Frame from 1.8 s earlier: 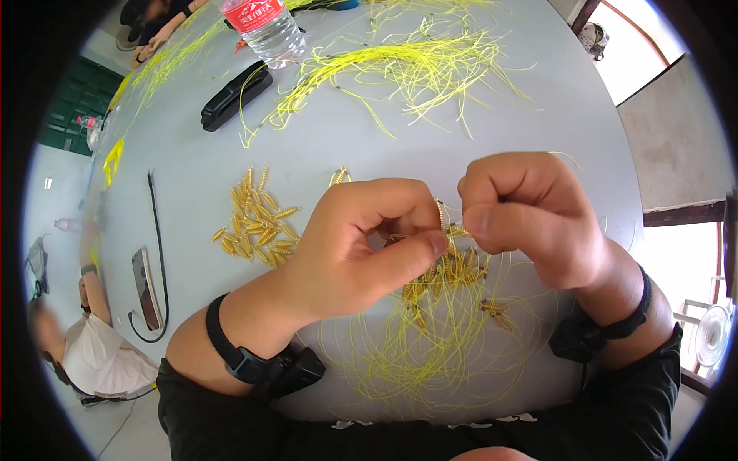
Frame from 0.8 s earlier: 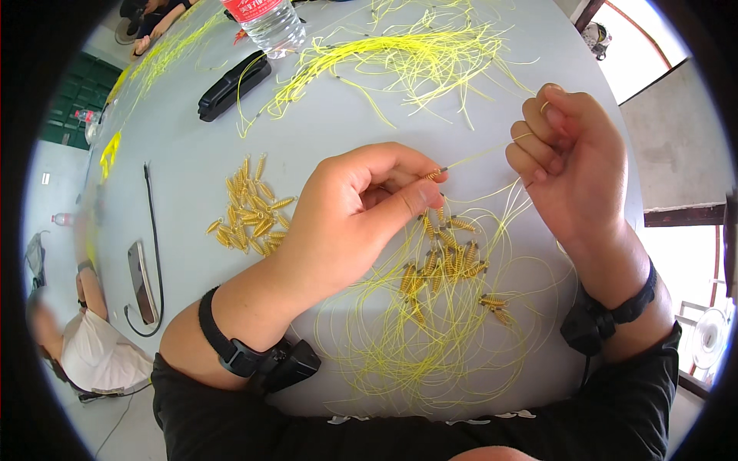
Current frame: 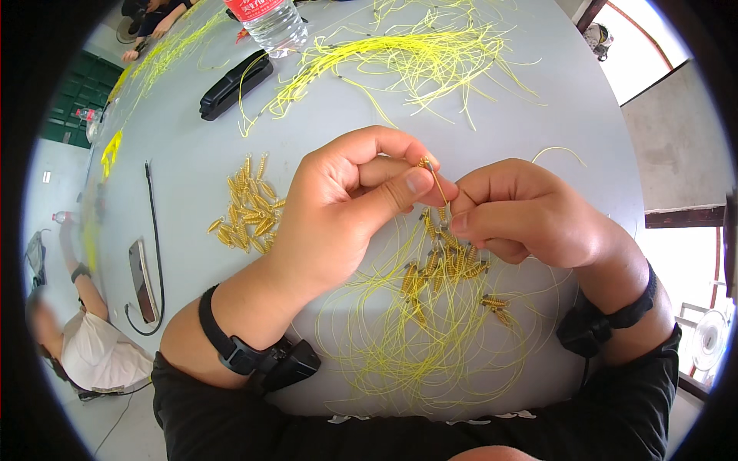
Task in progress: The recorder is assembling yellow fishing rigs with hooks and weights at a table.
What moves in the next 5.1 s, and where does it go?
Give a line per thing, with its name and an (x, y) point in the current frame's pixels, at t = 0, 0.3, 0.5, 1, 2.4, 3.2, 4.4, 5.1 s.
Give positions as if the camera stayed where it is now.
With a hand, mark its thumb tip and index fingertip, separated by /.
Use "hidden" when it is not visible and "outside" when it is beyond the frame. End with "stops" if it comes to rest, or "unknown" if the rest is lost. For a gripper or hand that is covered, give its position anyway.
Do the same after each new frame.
gold spring feeder coil: (424, 165) (414, 150) (401, 145) (417, 308) (417, 329) (420, 361) (408, 383) (406, 393)
yellow fishing line with gray stoppers: (443, 194) (441, 202) (464, 170) hidden hidden hidden hidden (412, 175)
left hand: (423, 170)/(428, 161) (411, 160)/(424, 155) (393, 142)/(408, 150) (414, 335)/(423, 324) (405, 367)/(421, 346) (407, 393)/(420, 376) (382, 404)/(410, 400) (389, 407)/(409, 410)
right hand: (459, 218)/(480, 243) (450, 217)/(472, 245) (473, 172)/(482, 203) (478, 158)/(462, 119) (460, 193)/(444, 124) (565, 205)/(535, 231) (461, 293)/(448, 267) (466, 201)/(460, 192)

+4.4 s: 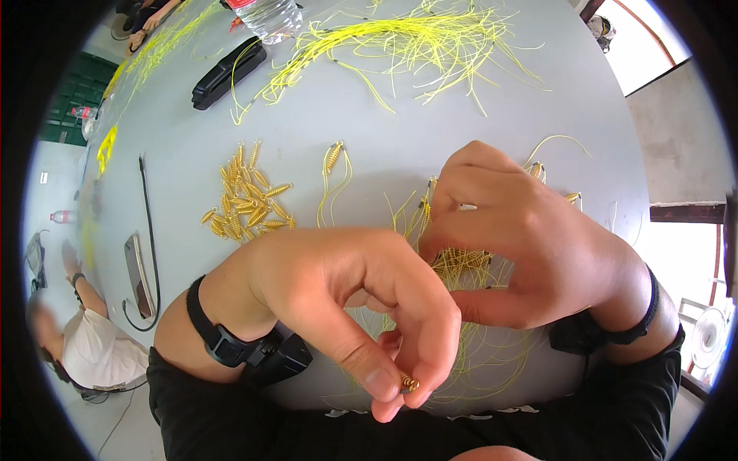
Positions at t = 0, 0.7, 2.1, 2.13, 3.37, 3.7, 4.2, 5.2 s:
gold spring feeder coil: (407, 384) (405, 394) (421, 137) (420, 135) (426, 143) (414, 136) (376, 112) (380, 115)
yellow fishing line with gray stoppers: hidden (412, 161) (442, 132) (441, 133) (444, 150) (438, 140) (444, 108) (426, 152)
left hand: (380, 407)/(410, 403) (387, 410)/(409, 412) (420, 139)/(441, 112) (416, 134)/(439, 110) (424, 146)/(413, 131) (402, 122)/(414, 133) (358, 95)/(386, 116) (359, 98)/(387, 110)
right hand: (464, 286)/(450, 259) (469, 188)/(463, 179) (486, 145)/(469, 132) (485, 147)/(469, 134) (471, 156)/(470, 156) (469, 162)/(469, 161) (498, 126)/(493, 123) unknown

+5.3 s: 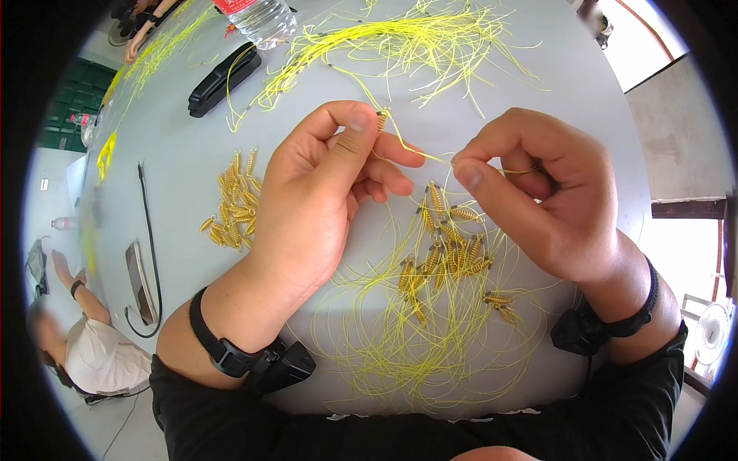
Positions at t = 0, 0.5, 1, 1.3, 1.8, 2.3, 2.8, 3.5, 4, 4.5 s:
gold spring feeder coil: (381, 121) (411, 142) (428, 158) (426, 157) (425, 157) (424, 177) (434, 180) (427, 173) (428, 182) (415, 181)
yellow fishing line with gray stoppers: (426, 156) (437, 146) (443, 155) (447, 150) (442, 153) (429, 166) (420, 171) (435, 157) (432, 174) (404, 174)
left hand: (361, 107)/(389, 114) (399, 134)/(406, 132) (414, 148)/(430, 146) (407, 146)/(430, 137) (405, 146)/(416, 145) (400, 157)/(416, 158) (397, 184)/(414, 197) (407, 183)/(420, 169) (380, 189)/(396, 173) (349, 132)/(349, 173)
right hand: (477, 173)/(475, 170) (476, 161)/(473, 159) (470, 165)/(465, 159) (473, 160)/(468, 155) (471, 167)/(466, 158) (468, 171)/(460, 163) (461, 181)/(464, 174) (472, 163)/(475, 160) (460, 181)/(465, 176) (455, 186)/(459, 180)

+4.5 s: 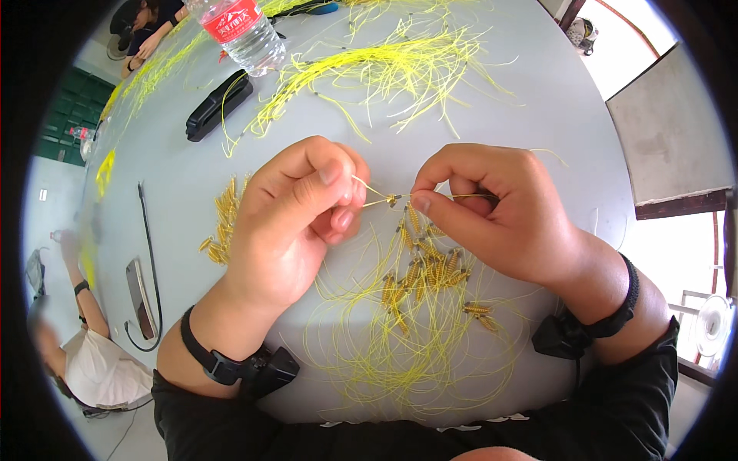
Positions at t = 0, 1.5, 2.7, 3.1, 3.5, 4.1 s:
yellow fishing line with gray stoppers: (382, 196) (427, 172) (409, 172) (399, 186) (401, 199) (376, 198)
left hand: (330, 162)/(333, 197) (386, 196)/(399, 199) (394, 217)/(385, 221) (387, 201)/(380, 196) (392, 205)/(394, 194) (338, 157)/(352, 172)
right hand: (431, 204)/(435, 198) (414, 219)/(404, 209) (439, 184)/(436, 175) (433, 206)/(430, 198) (428, 212)/(427, 209) (428, 215)/(424, 212)

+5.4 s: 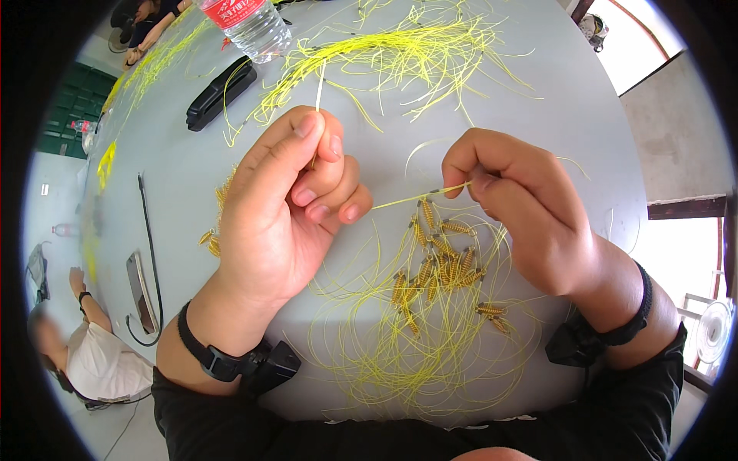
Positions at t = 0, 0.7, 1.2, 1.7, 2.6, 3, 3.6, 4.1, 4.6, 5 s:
gold spring feeder coil: (476, 179) (496, 203) (491, 199) (491, 206) (480, 210) (484, 204) (491, 196) (494, 193) (497, 181) (503, 175)
yellow fishing line with gray stoppers: (409, 199) (402, 218) (401, 214) (396, 222) (395, 220) (397, 217) (445, 204) (444, 200) (435, 185) (423, 169)
left hand: (303, 111)/(313, 154) (311, 118)/(311, 173) (311, 124)/(303, 178) (312, 122)/(303, 176) (302, 120)/(292, 175) (299, 120)/(292, 173) (405, 220)/(411, 209) (403, 221)/(404, 203) (386, 204)/(387, 190) (372, 171)/(372, 162)
right hand: (480, 188)/(458, 195) (446, 221)/(443, 212) (457, 225)/(456, 213) (445, 226)/(438, 219) (452, 232)/(450, 223) (461, 222)/(452, 214) (464, 210)/(453, 208) (451, 215)/(446, 198) (493, 201)/(455, 176) (515, 190)/(471, 146)

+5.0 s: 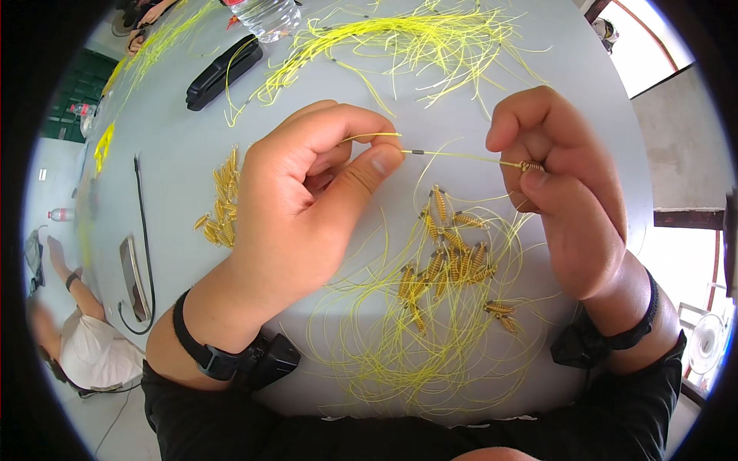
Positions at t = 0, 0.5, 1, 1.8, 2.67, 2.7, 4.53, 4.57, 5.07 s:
gold spring feeder coil: (532, 168) (536, 204) (540, 193) (526, 180) (450, 161) (449, 161) (453, 180) (452, 179) (440, 160)
yellow fishing line with gray stoppers: (450, 156) (469, 193) (437, 188) (447, 195) (374, 146) (374, 146) (462, 191) (460, 189) (457, 179)
left hand: (394, 154)/(393, 144) (410, 186)/(407, 183) (425, 205)/(425, 203) (406, 202)/(319, 234) (309, 107)/(263, 175) (308, 109)/(262, 177) (411, 199)/(412, 184) (411, 197)/(412, 183) (411, 171)/(418, 154)
right hand: (544, 184)/(499, 136) (455, 220)/(452, 165) (463, 201)/(450, 180) (481, 201)/(471, 196) (465, 174)/(451, 161) (463, 176)/(452, 165) (455, 209)/(452, 188) (457, 206)/(455, 194) (472, 182)/(465, 220)

